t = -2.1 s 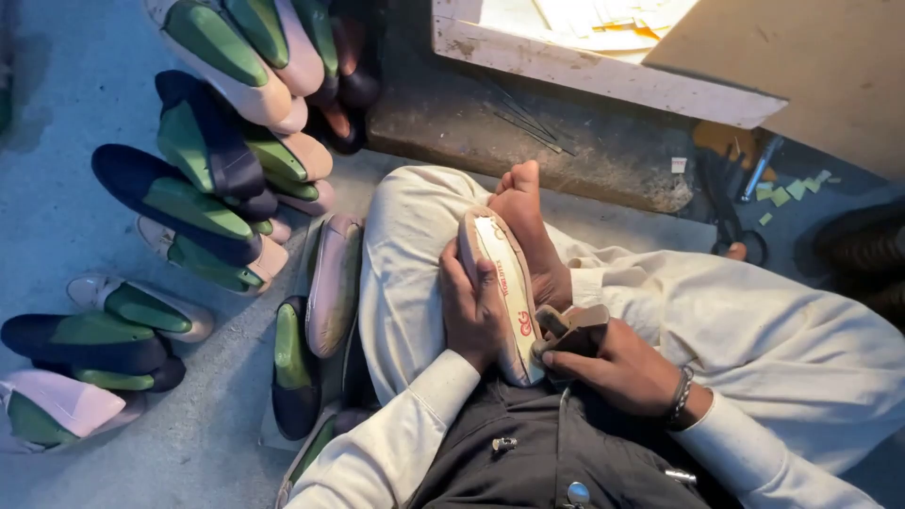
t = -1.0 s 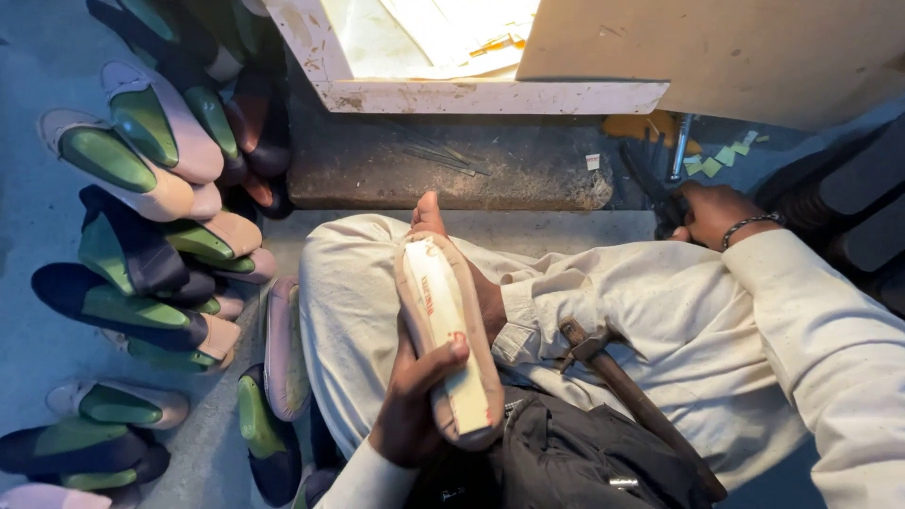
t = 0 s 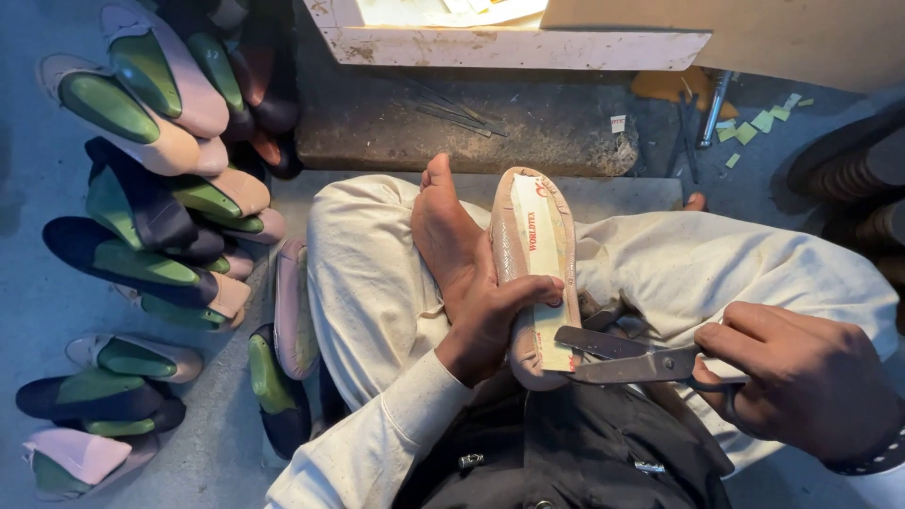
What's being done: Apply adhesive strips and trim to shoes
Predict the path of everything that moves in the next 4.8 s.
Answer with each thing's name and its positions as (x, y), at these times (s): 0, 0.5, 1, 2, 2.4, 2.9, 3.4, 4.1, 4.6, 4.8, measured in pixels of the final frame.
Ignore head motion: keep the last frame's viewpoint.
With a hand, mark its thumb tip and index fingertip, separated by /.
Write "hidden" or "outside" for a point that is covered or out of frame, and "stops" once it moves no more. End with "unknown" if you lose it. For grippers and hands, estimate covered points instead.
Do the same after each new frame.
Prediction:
pale pink loafer on green last: (534, 276) (541, 277) (451, 302) (417, 319) (416, 312) (423, 310) (308, 372) (78, 421) stops
wooden-handled hammer: (658, 403) (658, 403) (658, 403) (466, 361) (512, 332) (520, 310) (615, 358) stops
large scissors: (665, 365) (683, 320) (706, 166) (637, 180) stops
navy loafer on green last: (279, 392) (279, 392) (279, 392) (279, 392) (279, 392) (279, 392) (279, 392) (279, 392) (236, 355) (418, 344)
left hand: (556, 284)/(523, 229) (566, 280)/(498, 228) (453, 322)/(457, 282) (419, 313)/(441, 293) (419, 309)/(424, 296) (416, 306)/(427, 296) (307, 387)/(305, 348) (155, 369)/(98, 395) (249, 397)/(235, 417) (276, 491)/(330, 373)
right hand: (709, 350)/(721, 356) (708, 310)/(686, 291) (741, 196)/(742, 182) (470, 389)/(452, 368) (502, 381)/(484, 345) (514, 361)/(506, 340) (440, 175)/(444, 191) (420, 193)/(424, 203) (469, 324)/(456, 309) (403, 269)/(373, 235)

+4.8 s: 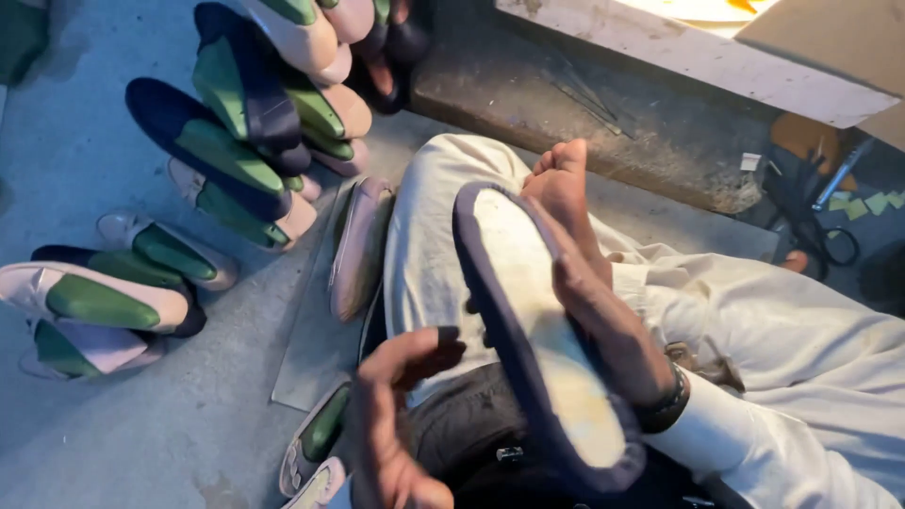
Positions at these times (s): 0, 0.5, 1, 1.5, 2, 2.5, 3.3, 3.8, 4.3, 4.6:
navy loafer on green last: (544, 336) (529, 296) (532, 300) (522, 297) (516, 304) (515, 309) (530, 319) stops
thin metal shank: hidden hidden (649, 135) (577, 287) (533, 324) (526, 321) (530, 329) stops
left hand: (424, 471)/(434, 340) (568, 298)/(481, 238) (569, 310)/(477, 250) (462, 296)/(450, 273) (519, 361)/(480, 302) (532, 374)/(478, 303) (462, 264)/(444, 238) (470, 231)/(459, 218) (472, 234)/(458, 220) (475, 238)/(461, 223)
right hand: (579, 253)/(504, 204) (641, 148)/(645, 137) (692, 142)/(696, 147) (618, 223)/(616, 205) (522, 258)/(522, 248) (508, 260)/(509, 246) (686, 23)/(692, 5) (627, 6)/outside outside outside

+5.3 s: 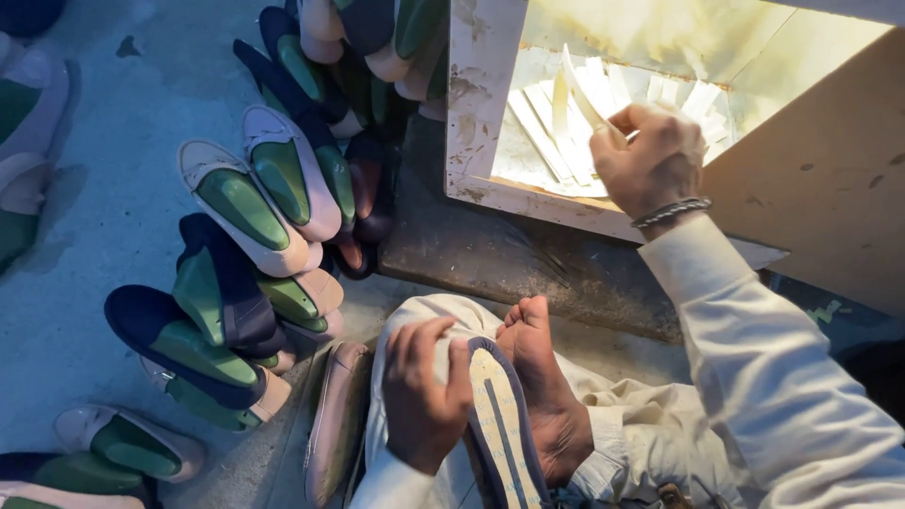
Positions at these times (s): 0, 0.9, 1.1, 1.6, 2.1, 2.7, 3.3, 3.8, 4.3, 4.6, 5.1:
wooden-handled hammer: (674, 498) (674, 498) (674, 498) (674, 498) (674, 498) (674, 498) (674, 498) (673, 508) (614, 483) (553, 492) (491, 332)
cream adhesive strip with red print: (583, 93) (563, 333) (532, 394) (504, 437) (503, 438) (497, 431) (495, 432) (495, 429) (494, 430) (488, 431) (489, 438)
left hand: (461, 339)/(458, 320) (567, 310)/(562, 295) (521, 360)/(512, 332) (468, 383)/(461, 343) (486, 390)/(476, 354) (482, 387)/(474, 350) (490, 443)/(476, 352) (486, 440)/(475, 343) (485, 442)/(474, 344) (482, 443)/(472, 346) (487, 444)/(443, 347)
right hand: (605, 128)/(609, 140) (588, 388)/(579, 386) (552, 420)/(544, 379) (515, 448)/(512, 412) (512, 448)/(507, 412) (512, 443)/(509, 410) (509, 445)/(510, 414) outside/(673, 483) (616, 507)/(596, 443) (520, 490)/(507, 446) (484, 351)/(486, 324)

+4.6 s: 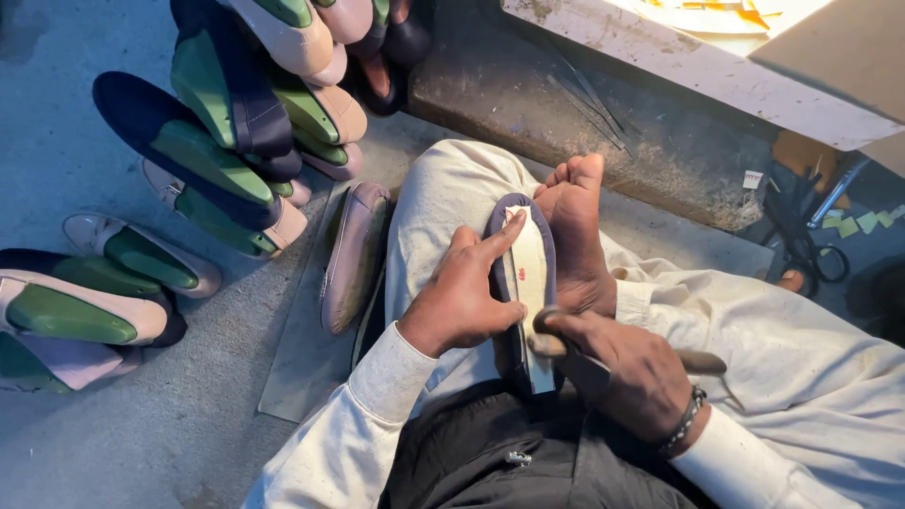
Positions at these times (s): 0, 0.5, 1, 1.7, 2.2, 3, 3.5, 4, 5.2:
wooden-handled hammer: (601, 361) (552, 191) (592, 353) (548, 159) (731, 395) (735, 425) stops
large scissors: (799, 243) (799, 243) (799, 243) (799, 243) (799, 243) (873, 250) (901, 398) (845, 391) (723, 171)
navy loafer on green last: (525, 294) (529, 301) (531, 280) (538, 286) (566, 281) (691, 266) (819, 242) (799, 265) (571, 291)
cream adhesive strip with red print: (530, 297) (530, 304) (537, 282) (543, 288) (570, 283) (690, 265) (818, 237) (805, 262) (574, 286)
left hand: (522, 307)/(524, 207) (530, 309)/(489, 205) (513, 236)/(500, 207) (500, 237)/(499, 208) (592, 310)/(519, 204) (716, 286)/(732, 281) (836, 251)/(819, 220) (830, 274)/(809, 234) (579, 288)/(599, 279)
right hand: (556, 356)/(551, 313) (534, 216)/(542, 185) (559, 346)/(566, 319) (520, 195)/(530, 192) (727, 407)/(744, 362) (858, 289)/outside outside (884, 402)/(895, 411) (729, 281)/(742, 273)

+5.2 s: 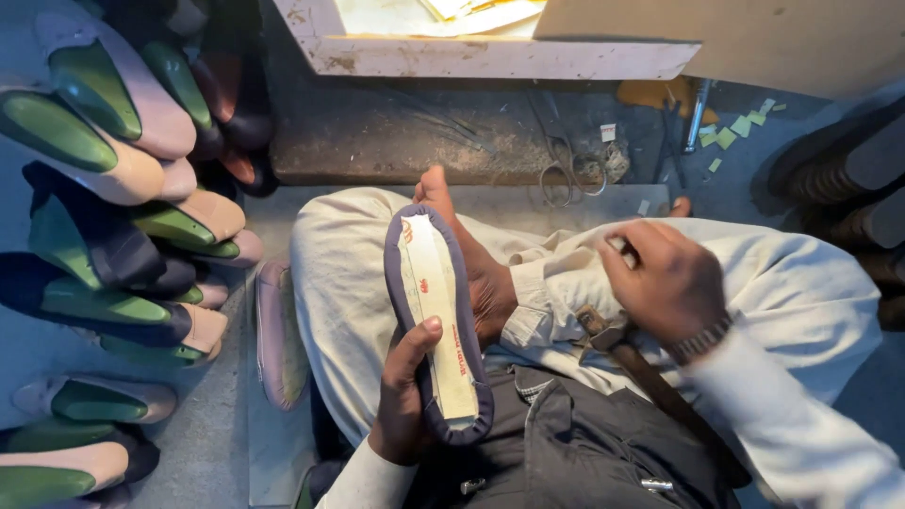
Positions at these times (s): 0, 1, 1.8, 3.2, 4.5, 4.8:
wooden-handled hammer: (653, 385) (493, 396) (497, 371) (662, 358) stops
navy loafer on green last: (437, 322) (459, 318) (455, 325) (428, 346) (435, 327) (225, 394)
cream adhesive strip with red print: (438, 317) (435, 322) (435, 331) (427, 332) (420, 340) (199, 422)
small strip offcut: (643, 208) (643, 208) (643, 208) (634, 115) hidden hidden
left hand: (436, 319)/(468, 299) (414, 323)/(434, 301) (412, 323)/(428, 298) (407, 334)/(427, 305) (414, 365)/(411, 326) (220, 441)/(176, 446)
right hand: (600, 253)/(609, 242) (494, 419)/(472, 385) (498, 396)/(489, 363) (630, 124)/(635, 133) (574, 177)/(583, 182) (459, 218)/(464, 226)

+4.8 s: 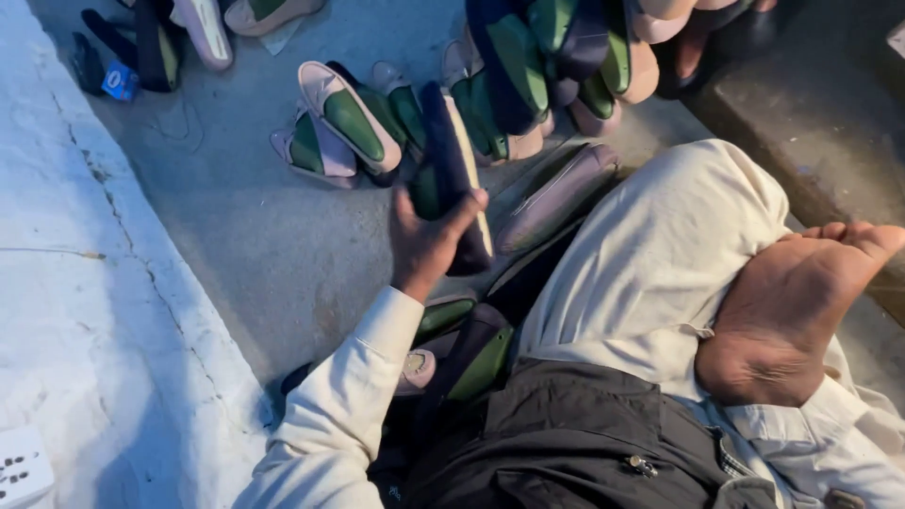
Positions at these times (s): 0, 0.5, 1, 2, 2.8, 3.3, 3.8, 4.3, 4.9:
navy loafer on green last: (452, 177) (270, 132) (296, 149) stops
mauve pink loafer on last: (557, 198) (557, 198) (534, 177) (744, 283) (701, 310) (724, 312) (724, 312) (727, 331) (741, 341)
thin metal shank: hidden hidden hidden hidden (883, 207) outside (800, 339) (749, 340) (761, 341)
left hand: (476, 197)/(432, 172) (291, 125)/(224, 126) (514, 219)/(496, 206) (793, 350)/(759, 202) (759, 350)/(707, 224) unknown
right hand: (877, 231)/(850, 242) (791, 230)/(780, 244) unknown

